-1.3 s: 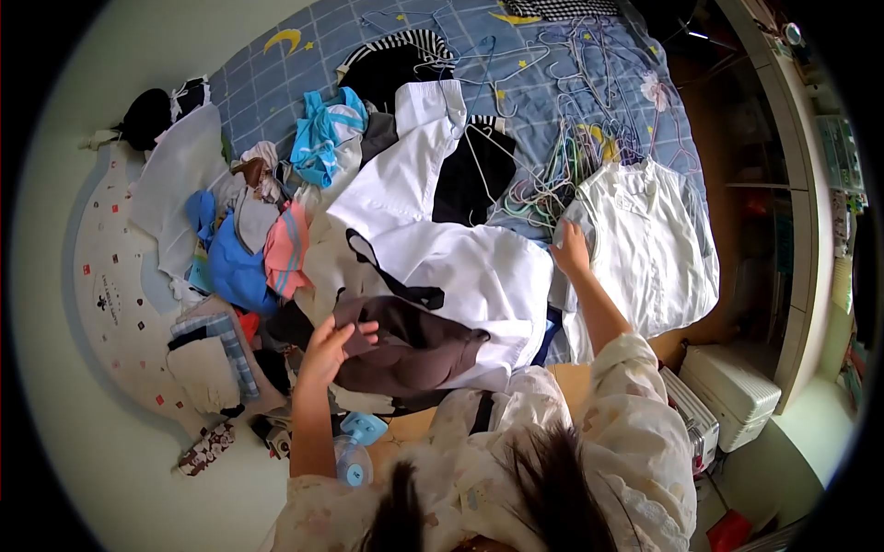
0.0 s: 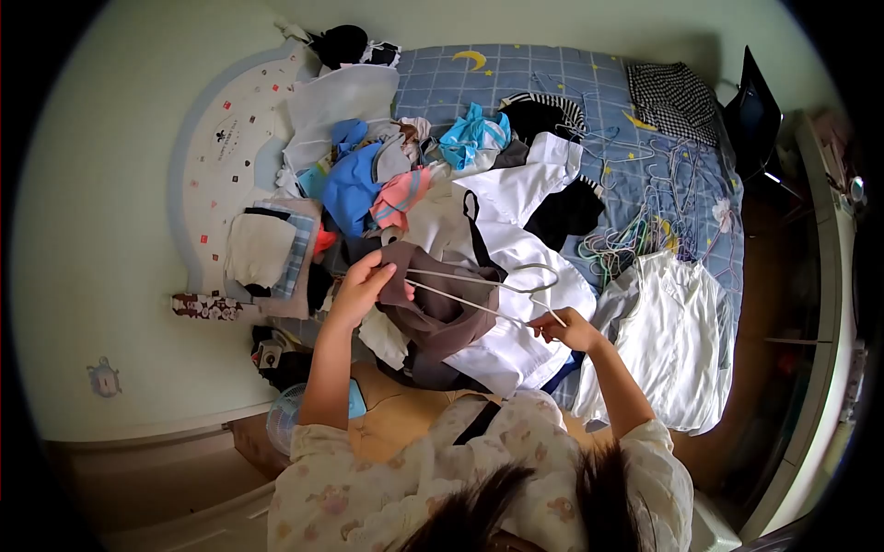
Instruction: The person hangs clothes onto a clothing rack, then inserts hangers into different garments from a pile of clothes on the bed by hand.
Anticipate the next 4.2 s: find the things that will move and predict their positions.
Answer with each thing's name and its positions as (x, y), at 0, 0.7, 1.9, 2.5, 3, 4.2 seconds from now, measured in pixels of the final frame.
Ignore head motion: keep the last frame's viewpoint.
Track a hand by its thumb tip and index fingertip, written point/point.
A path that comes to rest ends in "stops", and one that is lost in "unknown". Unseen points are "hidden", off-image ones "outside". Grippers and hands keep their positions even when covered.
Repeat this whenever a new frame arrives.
mauve-brown bra top: (439, 309) (304, 483) outside outside outside (699, 396)
white clothes hanger: (508, 291) (392, 475) (293, 546) outside outside (722, 333)
left hand: (392, 266)/(402, 258) (243, 439)/(234, 435) (215, 515)/(211, 508) (254, 524)/(254, 516) (287, 547)/(286, 540) (663, 359)/(666, 357)
right hand: (550, 334)/(531, 327) (567, 490)/(495, 441) outside/(487, 551) outside outside (759, 349)/(760, 346)

